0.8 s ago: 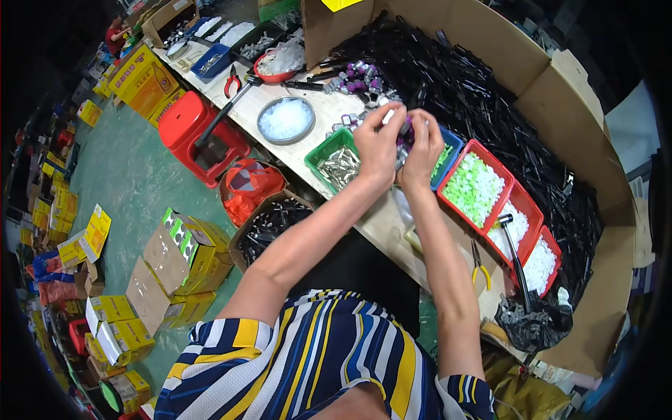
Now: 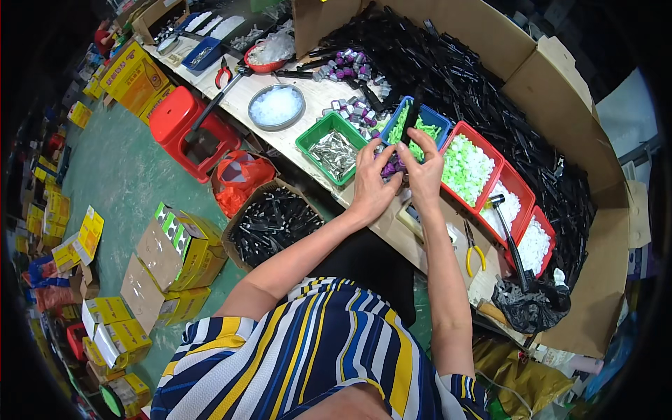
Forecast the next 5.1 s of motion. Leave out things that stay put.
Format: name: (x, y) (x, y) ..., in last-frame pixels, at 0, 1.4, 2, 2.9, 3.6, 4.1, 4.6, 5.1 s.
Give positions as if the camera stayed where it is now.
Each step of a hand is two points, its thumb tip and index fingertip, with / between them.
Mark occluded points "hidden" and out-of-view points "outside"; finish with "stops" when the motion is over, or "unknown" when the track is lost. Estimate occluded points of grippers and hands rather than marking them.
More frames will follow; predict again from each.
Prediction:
bunch of purple and silver parts: (348, 66) (348, 66) (345, 68) (358, 59) (410, 156) (400, 170) (381, 163) (390, 166)
left hand: (398, 174)/(391, 147) (344, 73)/(325, 62) (336, 79)/(336, 60) (361, 41)/(358, 43) (417, 165)/(405, 135) (402, 198)/(396, 160) (383, 181)/(380, 146) (387, 190)/(385, 154)
right hand: (400, 144)/(409, 130) (417, 68)/(422, 47) (361, 79)/(359, 57) (356, 80)/(363, 43) (410, 181)/(419, 141) (403, 191)/(411, 146) (387, 184)/(383, 140) (392, 111)/(388, 94)

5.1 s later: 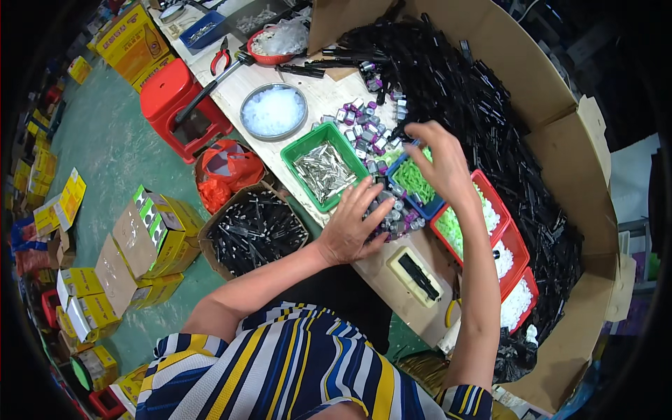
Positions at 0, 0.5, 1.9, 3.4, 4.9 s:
right hand: (411, 150)/(410, 128) (405, 117)/(403, 110) (386, 109)/(381, 96) (387, 124)/(375, 108) (454, 108)/(453, 105)

